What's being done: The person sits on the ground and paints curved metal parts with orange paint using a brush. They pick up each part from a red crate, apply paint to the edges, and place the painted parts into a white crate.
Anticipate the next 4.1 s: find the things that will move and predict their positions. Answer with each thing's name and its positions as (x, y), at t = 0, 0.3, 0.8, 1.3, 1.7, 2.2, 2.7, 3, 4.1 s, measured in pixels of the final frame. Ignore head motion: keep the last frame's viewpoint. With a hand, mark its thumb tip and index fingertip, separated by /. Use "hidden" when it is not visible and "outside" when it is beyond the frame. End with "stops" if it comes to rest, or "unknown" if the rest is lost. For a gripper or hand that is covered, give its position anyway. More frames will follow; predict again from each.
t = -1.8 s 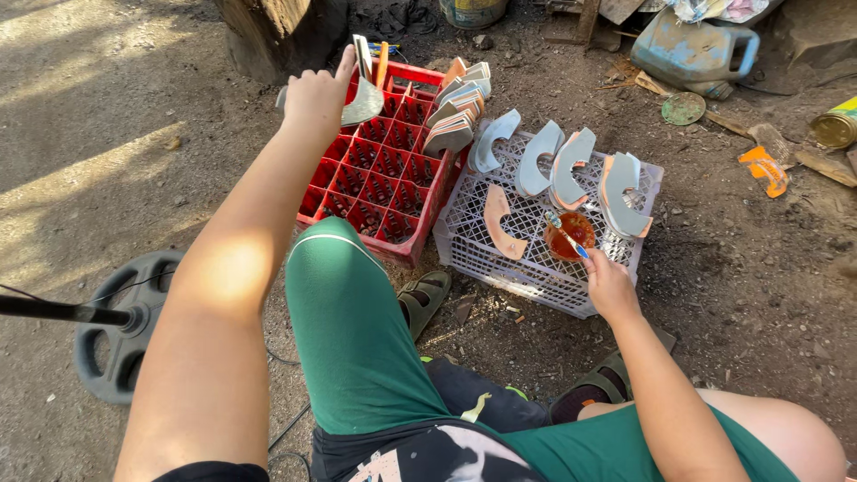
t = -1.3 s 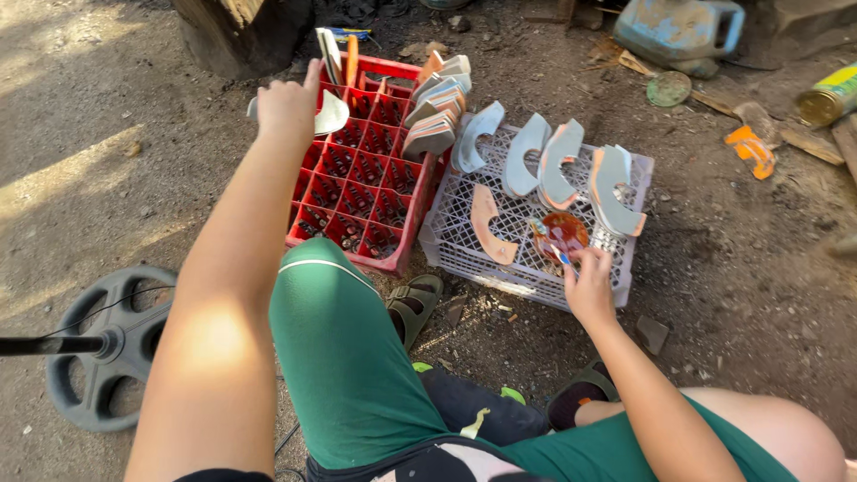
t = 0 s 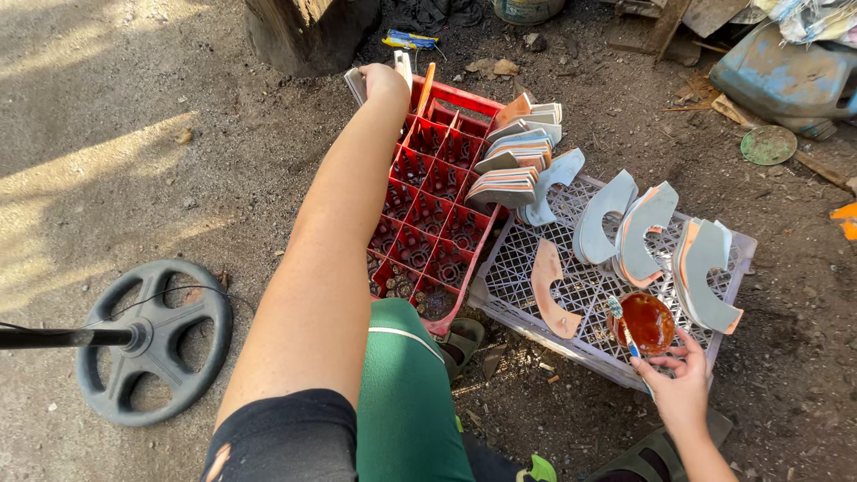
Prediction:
grey curved flat pieces: (356, 84) (347, 88) (358, 111) (369, 135) (373, 138) (385, 141) (381, 140) (384, 135) (373, 143)
blue and white toothbrush: (629, 341) (626, 344) (626, 349) (618, 343) (625, 354) (627, 365) stops
left hand: (391, 111)/(390, 79) (396, 104)/(381, 98) (390, 117)/(383, 84) (363, 138)/(376, 70) (362, 148)/(367, 82) (377, 155)/(369, 68) (367, 155)/(377, 73) (364, 137)/(384, 68) (369, 148)/(351, 81)
right hand: (636, 363)/(677, 331) (634, 368)/(681, 332) (632, 368)/(690, 340) (625, 362)/(682, 345) (640, 357)/(698, 336) (650, 311)/(671, 284) (466, 193)/(462, 174) (625, 254)/(638, 246) (390, 165)/(386, 148)

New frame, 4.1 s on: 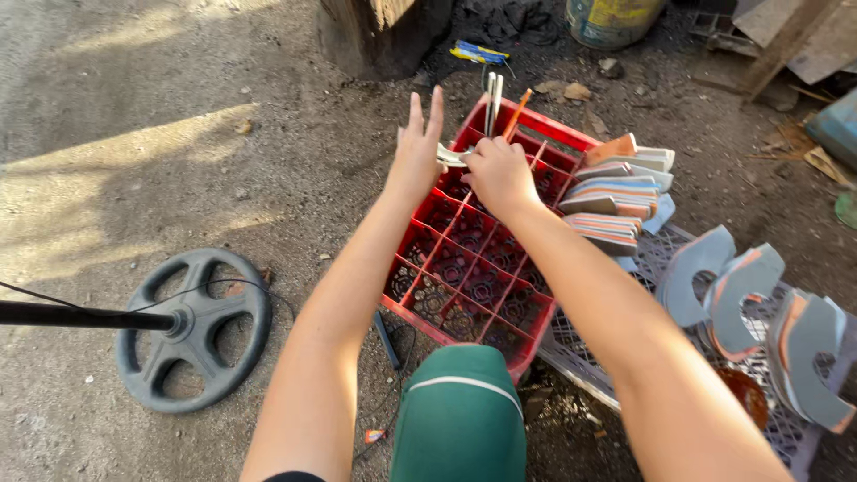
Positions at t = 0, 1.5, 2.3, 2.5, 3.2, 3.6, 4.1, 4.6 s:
grey curved flat pieces: (450, 157) (445, 142) (434, 133) (434, 133) (433, 135) (445, 130) (459, 123) (458, 121)
left hand: (441, 161)/(437, 90) (427, 114)/(414, 102) (416, 110)/(396, 94) (422, 103)/(415, 94) (421, 105)/(421, 108) (436, 91)/(438, 91) (452, 87)/(436, 78) (449, 75)/(444, 89)
right hand: (466, 182)/(464, 163) (589, 237)/(595, 219) (829, 452)/(831, 443) (822, 453)/(822, 441) (796, 445)/(797, 429) (794, 443)/(792, 427) (786, 435)/(784, 418) (779, 434)/(781, 416)

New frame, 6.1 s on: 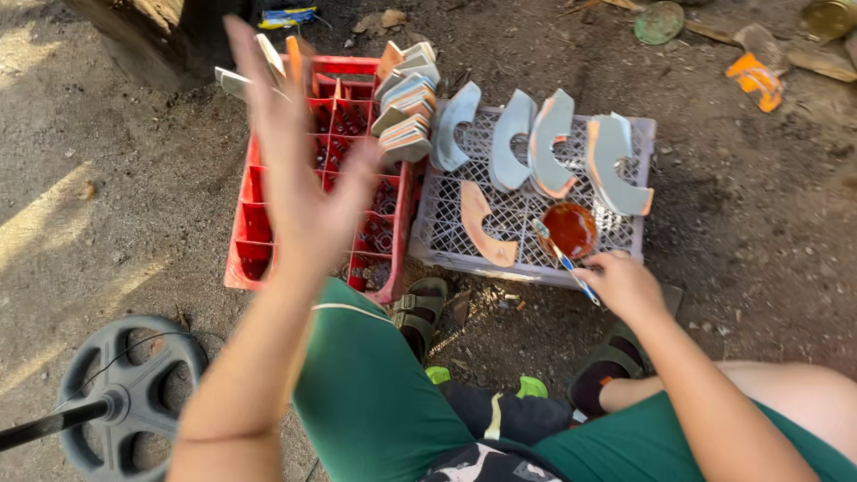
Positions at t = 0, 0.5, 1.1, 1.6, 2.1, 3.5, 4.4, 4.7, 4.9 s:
blue and white toothbrush: (565, 261) (565, 249) (569, 255) (575, 263) (732, 245) (632, 246) (640, 248) (608, 265) (579, 278)
peach curved flat piece: (473, 228) (473, 228) (473, 228) (473, 228) (473, 228) (472, 229) (533, 236) (557, 252) (556, 254)
left hand: (362, 155)/(296, 97) (547, 267)/(510, 219) (554, 262)/(503, 218) (554, 260)/(502, 218) (551, 264)/(507, 216) (493, 242)/(453, 229) (504, 244)/(518, 241) (527, 256)/(538, 259) (527, 256)/(537, 259)
right hand: (578, 273)/(592, 264) (569, 264)/(580, 259) (575, 270)/(586, 266) (586, 278)/(595, 275) (730, 271)/(749, 267) (646, 262)/(656, 253) (646, 269)/(653, 248) (610, 277)/(611, 261) (596, 284)/(595, 268)

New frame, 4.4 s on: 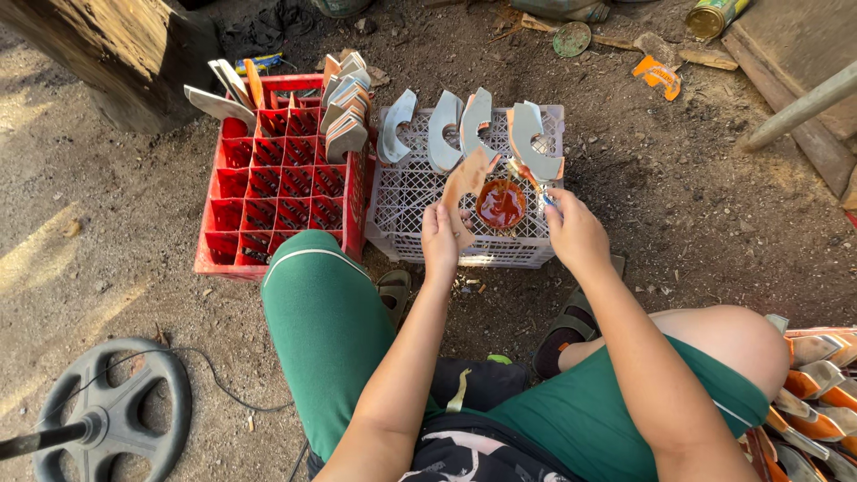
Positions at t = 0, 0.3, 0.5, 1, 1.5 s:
blue and white toothbrush: (542, 193) (522, 212) (500, 224) (521, 216) (535, 204)
peach curved flat piece: (455, 189) (474, 196) (474, 197) (468, 192) (477, 206)
left hand: (438, 205)/(452, 204) (456, 211)/(468, 216) (456, 211)/(467, 216) (449, 210)/(460, 215) (458, 217)/(467, 228)
right hand: (548, 208)/(553, 193) (523, 220)/(525, 209) (512, 226)/(511, 215) (526, 225)/(526, 215) (542, 215)/(539, 203)

